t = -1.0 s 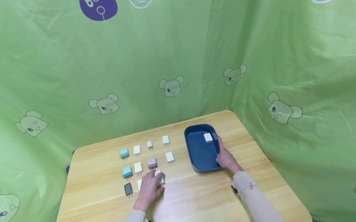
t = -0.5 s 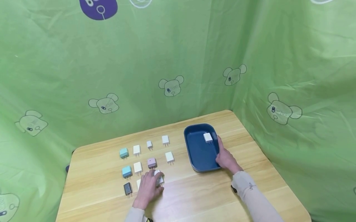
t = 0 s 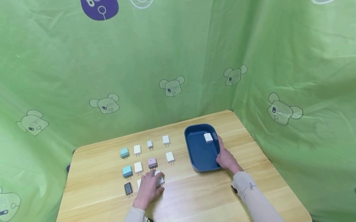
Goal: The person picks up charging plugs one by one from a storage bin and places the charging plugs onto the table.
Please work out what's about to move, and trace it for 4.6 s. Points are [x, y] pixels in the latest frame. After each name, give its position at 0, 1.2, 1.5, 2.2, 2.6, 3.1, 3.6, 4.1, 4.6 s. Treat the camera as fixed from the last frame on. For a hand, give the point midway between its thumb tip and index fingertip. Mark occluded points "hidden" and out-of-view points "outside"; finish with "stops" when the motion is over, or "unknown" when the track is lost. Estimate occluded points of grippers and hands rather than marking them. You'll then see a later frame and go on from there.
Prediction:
left hand: [173, 181] [195, 150] [202, 142] [215, 140] [217, 142] [218, 144] [216, 148] [218, 147] [217, 150]

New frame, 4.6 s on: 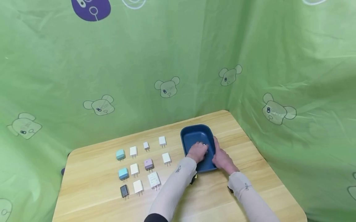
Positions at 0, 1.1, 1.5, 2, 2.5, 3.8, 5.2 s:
small white charging plug: hidden hidden [203, 155] [200, 151] [193, 148] [173, 175] [172, 176]
left hand: [214, 150] [214, 154] [212, 155] [209, 151] [204, 147] [184, 174] [182, 178]

